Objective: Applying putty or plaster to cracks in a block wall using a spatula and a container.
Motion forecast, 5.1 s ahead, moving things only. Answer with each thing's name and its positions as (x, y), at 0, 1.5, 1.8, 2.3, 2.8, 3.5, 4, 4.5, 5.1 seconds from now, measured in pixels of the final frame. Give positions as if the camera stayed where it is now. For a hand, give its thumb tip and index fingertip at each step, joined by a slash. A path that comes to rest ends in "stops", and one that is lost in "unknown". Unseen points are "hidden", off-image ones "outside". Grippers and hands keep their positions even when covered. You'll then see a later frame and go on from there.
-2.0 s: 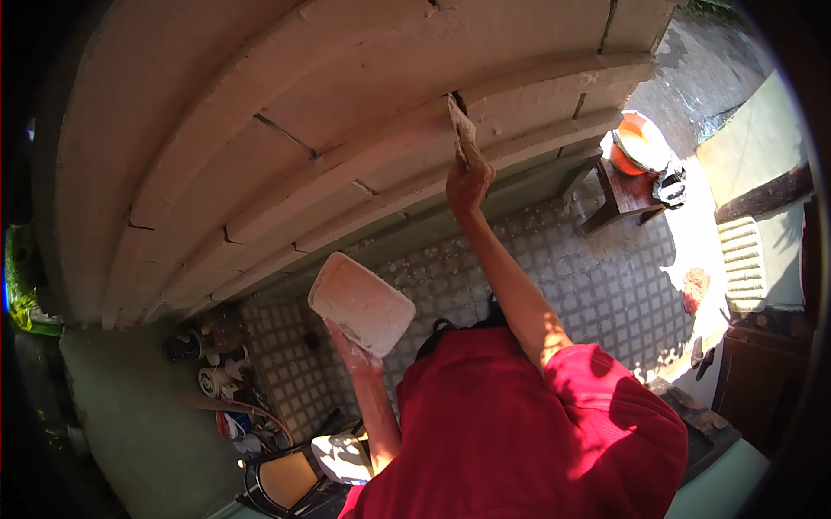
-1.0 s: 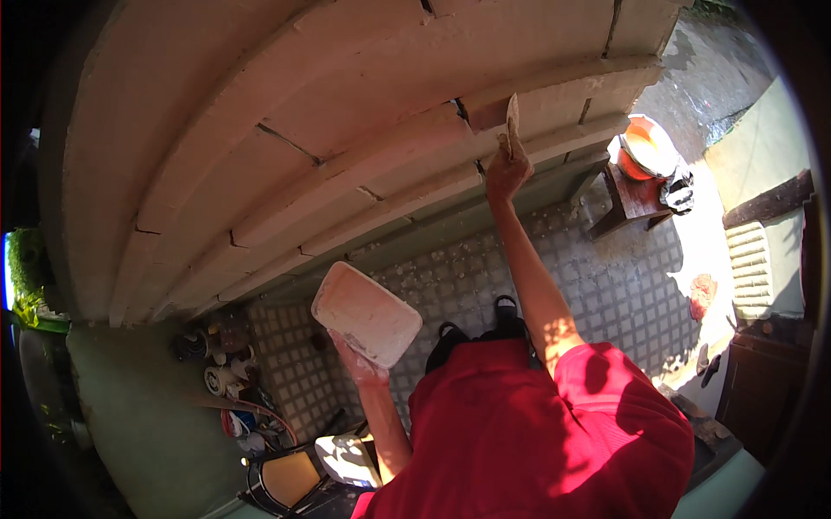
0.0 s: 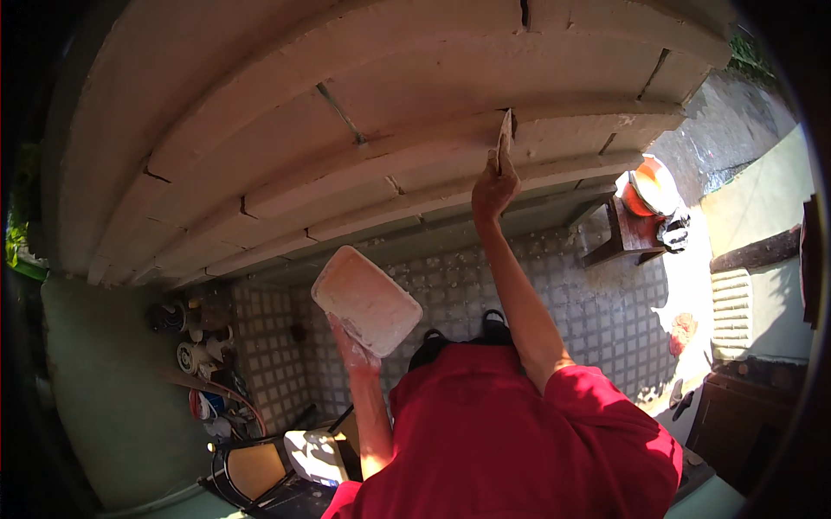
rectangular plastic putty container: (366, 301) (328, 315) (330, 313) (327, 315) (332, 308) (336, 309) (350, 326) (363, 333) (336, 363)
plaster-covered putty spatula: (504, 138) (429, 169) (478, 145) (490, 140) (481, 136) (413, 179) (411, 172) (491, 165) (477, 135)
left hand: (320, 324)/(331, 300) (285, 330)/(305, 301) (289, 326)/(305, 301) (285, 328)/(302, 302) (290, 321)/(305, 299) (296, 319)/(310, 297) (307, 340)/(320, 314) (322, 351)/(334, 327) (300, 384)/(310, 358)
right hand: (492, 153)/(500, 138) (444, 186)/(445, 165) (469, 167)/(475, 143) (479, 168)/(484, 142) (468, 161)/(475, 137) (431, 189)/(434, 168) (417, 192)/(416, 179) (495, 191)/(495, 176) (447, 149)/(471, 133)

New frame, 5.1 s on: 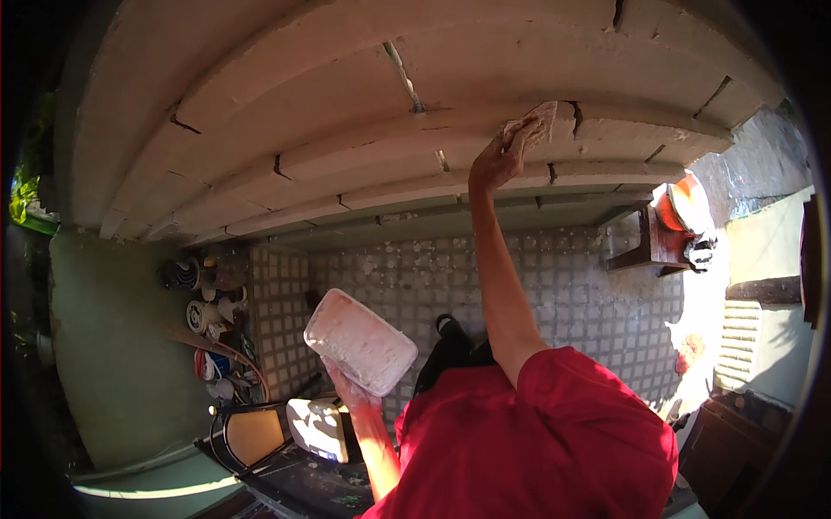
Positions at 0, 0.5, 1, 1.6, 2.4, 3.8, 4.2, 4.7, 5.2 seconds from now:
rectangular plastic putty container: (360, 343) (324, 317) (327, 310) (355, 299) hidden (364, 285) (373, 286) (373, 297) (373, 308)
plaster-covered putty spatula: (535, 125) (479, 154) (456, 155) (486, 160) (516, 147) (476, 153) (536, 139) (543, 142) (562, 137)
left hand: (320, 362)/(331, 334) (284, 333)/(298, 308) (286, 322)/(305, 296) (311, 308)/(331, 283) unknown
right hand: (502, 134)/(529, 121) (471, 175)/(483, 159) (461, 178)/(462, 153) (496, 177)/(502, 153) (510, 167)/(526, 149) (470, 178)/(476, 157) (519, 165)/(528, 138) (522, 162)/(532, 136) (541, 159)/(550, 134)

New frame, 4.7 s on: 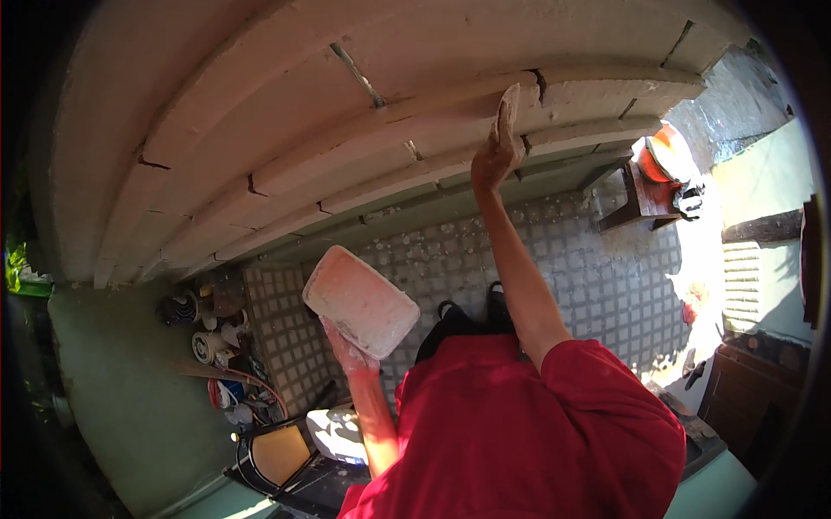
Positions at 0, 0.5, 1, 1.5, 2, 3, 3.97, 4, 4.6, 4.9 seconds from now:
rectangular plastic putty container: (366, 297) (368, 308) (367, 315) (367, 319) (365, 323) (371, 325) (385, 267) (382, 268) (370, 264) (371, 261)
plaster-covered putty spatula: (508, 113) (526, 105) (515, 99) (488, 105) (496, 103) (480, 113) (387, 254) (382, 253) (371, 250) (373, 245)
right hand: (491, 137)/(496, 109) (508, 130)/(513, 104) (491, 123)/(496, 99) (484, 129)/(486, 104) (496, 126)/(497, 102) (468, 137)/(470, 115) (390, 261)/(388, 251) (384, 265)/(383, 253) (368, 262)/(368, 255) (366, 259)/(366, 251)

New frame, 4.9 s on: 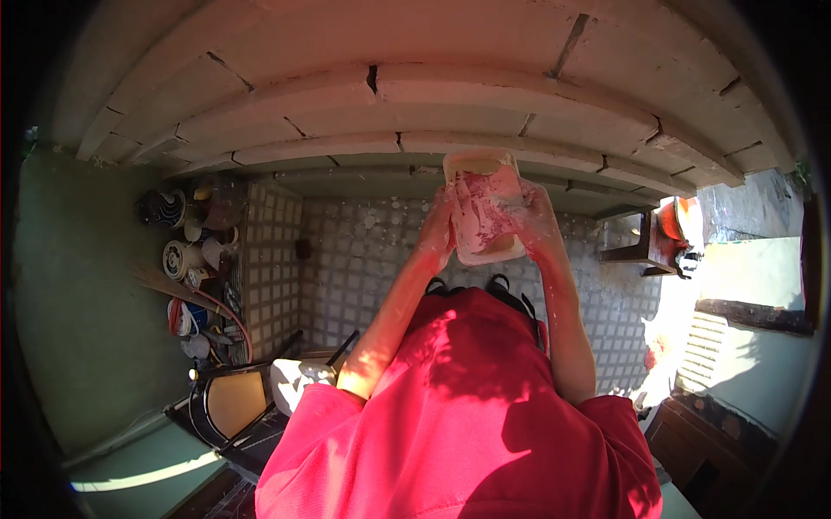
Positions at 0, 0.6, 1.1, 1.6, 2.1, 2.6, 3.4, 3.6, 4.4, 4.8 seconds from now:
rectangular plastic putty container: (482, 208) (502, 201) (519, 194) (481, 200) (450, 218) (437, 227) (430, 229) (425, 225) stops
plaster-covered putty spatula: (503, 192) (532, 190) (574, 188) (599, 135) (593, 137) (570, 123) (567, 116) (529, 116) (611, 136) (567, 126)
left hand: (446, 186)/(460, 180) (471, 182)/(479, 176) (485, 172)/(499, 174) (446, 188)/(459, 182) (413, 212)/(424, 201) (397, 221)/(412, 209) (390, 223)/(405, 209) (386, 220)/(402, 206) (372, 230)/(389, 213) (381, 223)/(396, 206)
right hand: (490, 202)/(489, 195) (531, 199)/(524, 186) (579, 194)/(575, 178) (602, 158)/(606, 153) (586, 143)/(595, 134) (552, 122)/(574, 118) (548, 129)/(560, 114) (522, 138)/(531, 117) (588, 143)/(599, 129) (561, 150)/(574, 128)

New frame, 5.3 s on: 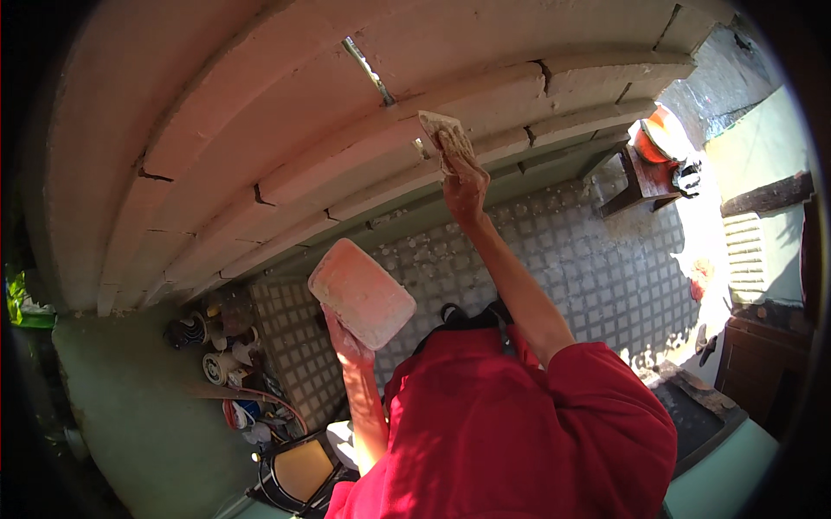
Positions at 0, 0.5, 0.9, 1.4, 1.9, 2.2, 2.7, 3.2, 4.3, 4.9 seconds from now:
rectangular plastic putty container: (362, 293) (364, 296) (365, 296) (360, 300) (354, 302) (358, 299) (355, 310) (331, 318) (308, 331) (311, 326)
plaster-covered putty spatula: (444, 135) (464, 152) (480, 114) (504, 101) (535, 105) (449, 128) (457, 118) (437, 135) (429, 150) (439, 132)
left hand: (322, 308)/(334, 282) (324, 312)/(334, 287) (324, 312)/(335, 287) (320, 315)/(332, 290) (316, 317)/(327, 289) (317, 318)/(328, 291) (316, 326)/(327, 301) (295, 332)/(308, 309) (275, 344)/(287, 322) (276, 339)/(289, 319)
right hand: (455, 158)/(447, 133) (480, 164)/(464, 147) (469, 140)/(472, 117) (491, 129)/(495, 109) (522, 128)/(528, 110) (448, 155)/(445, 130) (450, 144)/(454, 119) (424, 163)/(426, 133) (421, 177)/(428, 155) (445, 156)/(453, 140)

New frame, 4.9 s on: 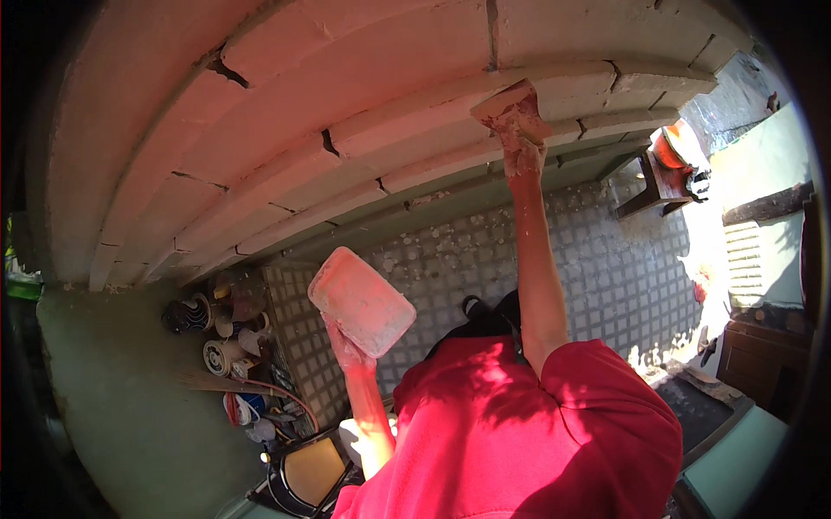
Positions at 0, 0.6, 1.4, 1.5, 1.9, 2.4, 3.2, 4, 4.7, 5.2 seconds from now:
rectangular plastic putty container: (362, 302) (361, 303) (355, 314) (359, 318) (372, 321) (399, 315) (390, 308) (367, 291) (360, 285) (367, 284)
plaster-covered putty spatula: (510, 110) (518, 112) (484, 128) (523, 121) (431, 136) (444, 115) (482, 120) (490, 101) (480, 102) (512, 91)
left hand: (321, 316)/(334, 294) (321, 316)/(334, 293) (316, 330)/(328, 307) (319, 332)/(331, 309) (331, 338)/(342, 314) (362, 332)/(372, 306) (350, 328)/(360, 302) (325, 305)/(339, 281) (322, 292)/(335, 268) (325, 300)/(337, 276)
right hand: (515, 134)/(522, 120) (507, 135)/(519, 117) (475, 146)/(486, 125) (509, 135)/(521, 118) (434, 158)/(438, 133) (448, 147)/(444, 126) (483, 146)/(485, 120) (478, 131)/(482, 104) (471, 129)/(474, 104) (496, 115)/(502, 92)

